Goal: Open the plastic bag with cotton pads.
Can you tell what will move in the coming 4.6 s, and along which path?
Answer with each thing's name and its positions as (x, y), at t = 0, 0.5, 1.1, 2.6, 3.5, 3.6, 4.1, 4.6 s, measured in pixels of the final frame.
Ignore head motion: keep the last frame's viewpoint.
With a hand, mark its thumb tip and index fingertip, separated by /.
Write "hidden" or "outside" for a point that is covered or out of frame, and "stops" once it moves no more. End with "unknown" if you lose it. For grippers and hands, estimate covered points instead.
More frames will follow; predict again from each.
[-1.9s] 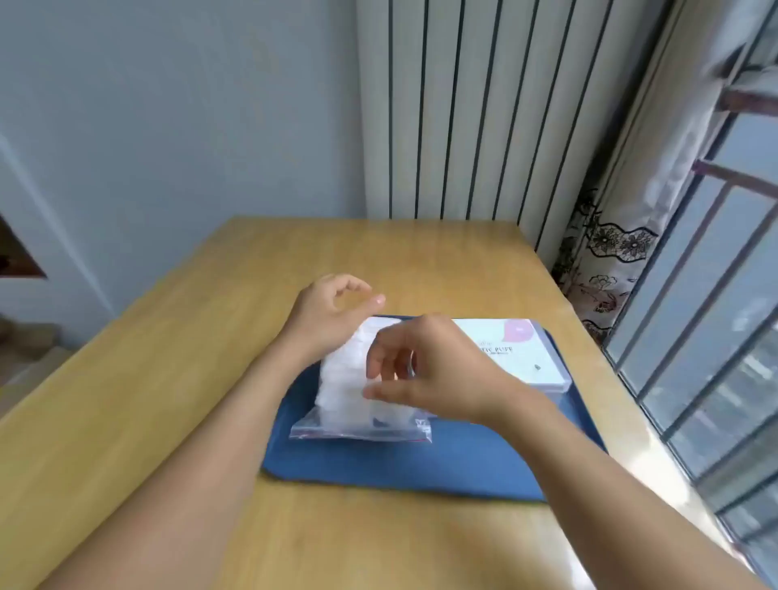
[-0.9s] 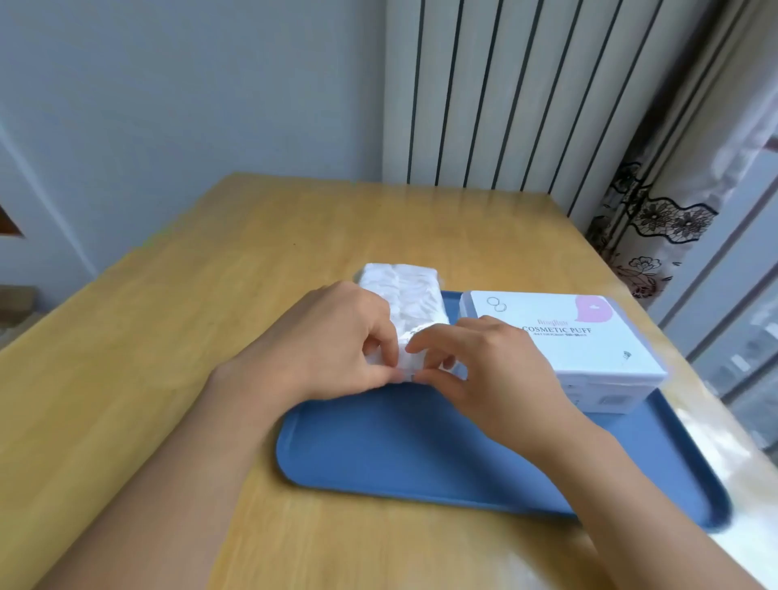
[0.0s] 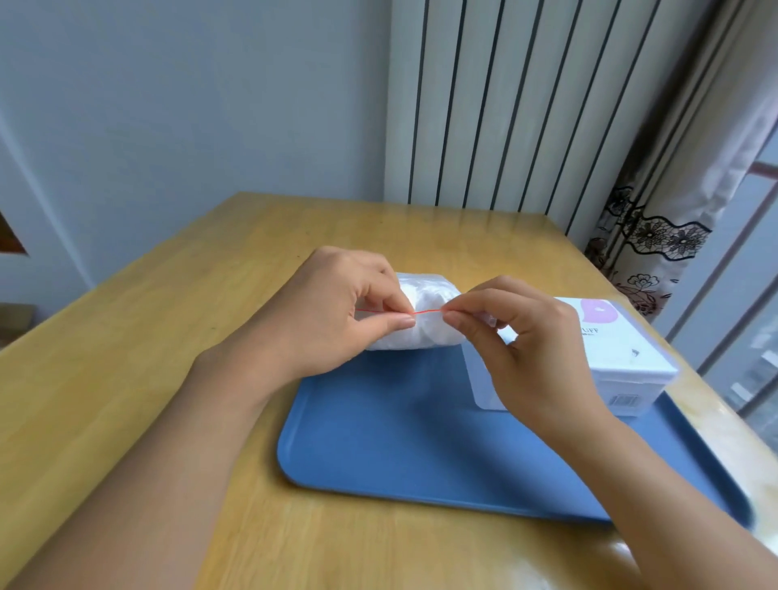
left hand: (407, 322)/(411, 323) (417, 330)/(414, 328) (421, 353)/(423, 351) (420, 321)/(422, 334) (422, 331)/(421, 341) (418, 324)/(413, 336) (418, 298)/(410, 313) (410, 268)/(403, 276)
right hand: (454, 314)/(448, 319) (434, 330)/(446, 321) (450, 347)/(457, 358) (432, 360)/(433, 335) (455, 323)/(445, 331) (449, 327)/(446, 339) (427, 349)/(428, 359) (423, 414)/(420, 401)

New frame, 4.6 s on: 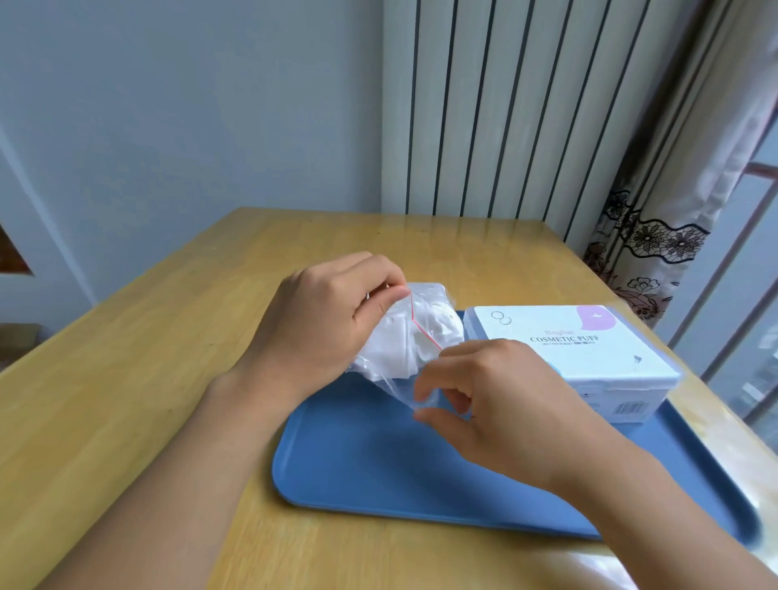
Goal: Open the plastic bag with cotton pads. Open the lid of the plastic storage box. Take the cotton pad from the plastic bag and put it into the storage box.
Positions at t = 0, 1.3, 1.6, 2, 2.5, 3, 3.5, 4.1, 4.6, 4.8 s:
clear zip bag of cotton pads: (407, 337) (419, 362) (419, 362) (419, 362) (419, 362) (406, 360) (407, 360) (406, 363) (418, 351) (418, 351)
plastic storage box with hinged lid: (569, 362) (569, 362) (557, 364) (561, 381) (590, 380) stops
stack of white cotton pads: hidden hidden hidden hidden hidden hidden hidden (405, 386) (471, 318) (499, 310)
left hand: (401, 282)/(395, 289) (523, 416)/(489, 283) (509, 408)/(479, 292) (516, 432)/(468, 268) (499, 371)/(473, 282) (391, 384)/(412, 312) (387, 353)/(390, 319) (379, 362)/(385, 329) (385, 318)/(399, 270) (546, 315)/(489, 244)
right hand: (418, 428)/(415, 415) (563, 414)/(531, 316) (553, 389)/(532, 320) (591, 274)/(608, 254) (486, 417)/(483, 378) (414, 414)/(421, 410) (403, 411)/(409, 363) (393, 416)/(406, 372) (462, 345)/(466, 301) (495, 320)/(473, 269)

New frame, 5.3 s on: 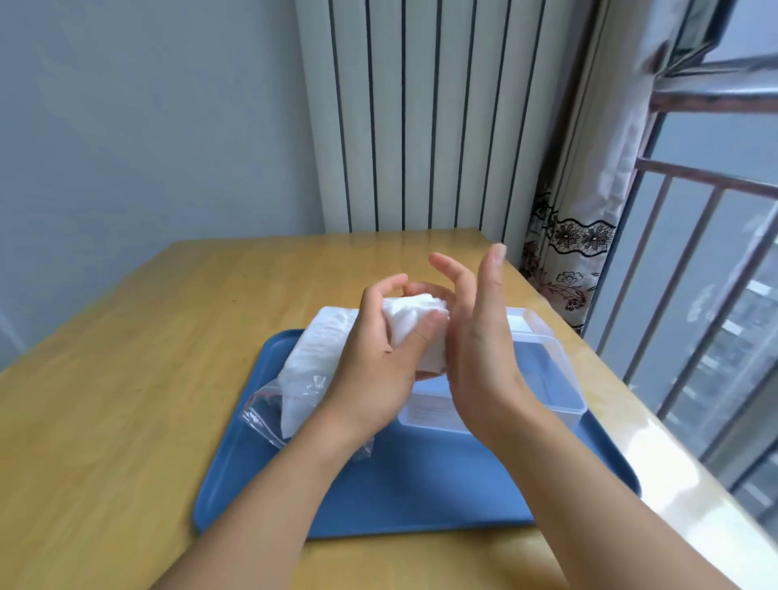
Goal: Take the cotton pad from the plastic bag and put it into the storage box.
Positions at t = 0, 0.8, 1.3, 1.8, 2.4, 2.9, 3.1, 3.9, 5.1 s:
stack of white cotton pads: (416, 331) (388, 319) (396, 315) (397, 313) (408, 318) (406, 319) (410, 324) (394, 317) (404, 324)
left hand: (438, 308)/(412, 280) (387, 295)/(397, 294) (367, 285)/(407, 291) (372, 289)/(405, 298) (377, 291)/(410, 295) (404, 317)/(414, 297) (413, 317)/(423, 279) (403, 325)/(384, 266) (417, 337)/(399, 271)
right hand: (495, 243)/(422, 254) (396, 308)/(403, 287) (412, 303)/(418, 297) (408, 306)/(416, 300) (418, 300)/(434, 274) (415, 292)/(436, 264) (412, 284)/(412, 246) (406, 284)/(389, 301) (400, 290)/(389, 280)

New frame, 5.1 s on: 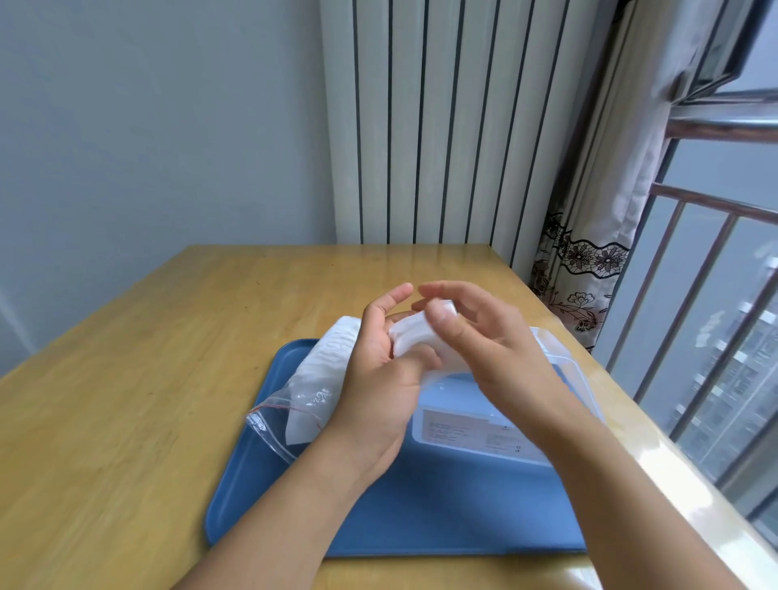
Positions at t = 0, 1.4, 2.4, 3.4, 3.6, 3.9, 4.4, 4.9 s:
clear zip bag of cotton pads: (319, 389) (319, 389) (319, 389) (338, 388) (350, 376) (360, 382) (355, 382) (371, 370)
stack of white cotton pads: (428, 341) (547, 392) (543, 378) stops
stack of white cotton pads: hidden hidden hidden hidden hidden hidden (370, 378) (399, 373)
left hand: (439, 353)/(421, 286) (493, 448)/(452, 446) (506, 426)/(457, 422) (311, 394)/(330, 352) (329, 364)/(323, 357) (351, 354)/(352, 335) (337, 340)/(334, 329) (343, 346)/(343, 337)
right hand: (428, 306)/(412, 294) (519, 381)/(541, 324) (555, 266)/(541, 325) (374, 440)/(343, 452) (410, 396)/(385, 398) (351, 395)/(383, 389) (383, 372)/(383, 377) (423, 381)/(425, 389)

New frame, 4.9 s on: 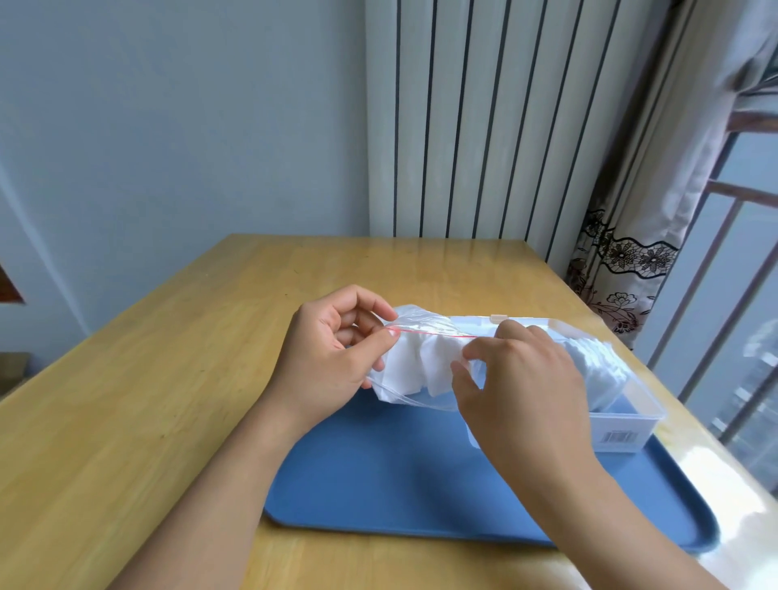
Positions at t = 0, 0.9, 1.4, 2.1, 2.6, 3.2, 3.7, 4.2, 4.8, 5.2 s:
clear zip bag of cotton pads: (419, 356) (428, 353) (411, 359) (397, 371) (393, 380) (404, 375) stops
stack of white cotton pads: (442, 362) (435, 358) (423, 361) (419, 385) (446, 355) (439, 335) (442, 335) (445, 321) (439, 328) (430, 336)
left hand: (392, 332)/(392, 324) (400, 338)/(401, 330) (396, 339)/(403, 326) (390, 389)/(408, 336) (389, 331)/(406, 299) (420, 340)/(425, 304) (412, 353)/(426, 308) (412, 346)/(415, 307) (416, 313)/(428, 306) (434, 347)/(437, 322)
right hand: (466, 372)/(469, 379) (463, 359)/(446, 328) (454, 393)/(435, 339) (443, 401)/(433, 375) (431, 366)/(438, 331) (443, 327)/(456, 309) (463, 315)/(459, 304) (484, 290)/(483, 293) (461, 311)/(470, 280) (453, 322)/(454, 292)

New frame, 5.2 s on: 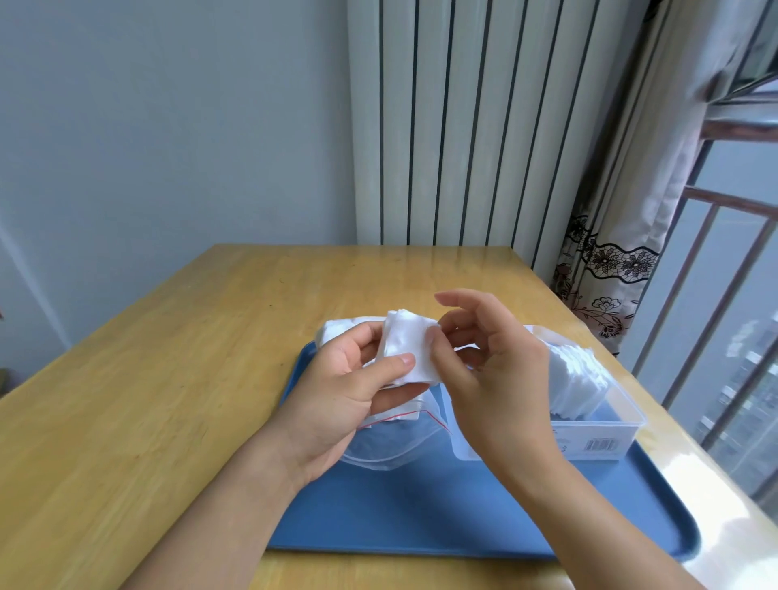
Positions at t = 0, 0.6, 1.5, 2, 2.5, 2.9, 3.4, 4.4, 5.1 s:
stack of white cotton pads: (410, 348) (421, 344) (479, 341) (530, 375) (542, 384) stops
stack of white cotton pads: hidden hidden hidden hidden hidden hidden hidden (383, 397) (415, 352)
left hand: (415, 359)/(419, 334) (415, 340)/(445, 325) (446, 371)/(422, 327) (463, 434)/(467, 396) (463, 433)/(467, 398) (449, 442)/(457, 356) (356, 380)/(373, 339) (352, 364)/(351, 374) (353, 383)/(365, 349)
right hand: (433, 334)/(433, 304) (448, 326)/(448, 302) (474, 332)/(488, 350) (532, 363)/(559, 373) (523, 366)/(562, 339) (470, 325)/(487, 359) (390, 406)/(390, 388) (381, 423)/(376, 379) (411, 375)/(421, 324)

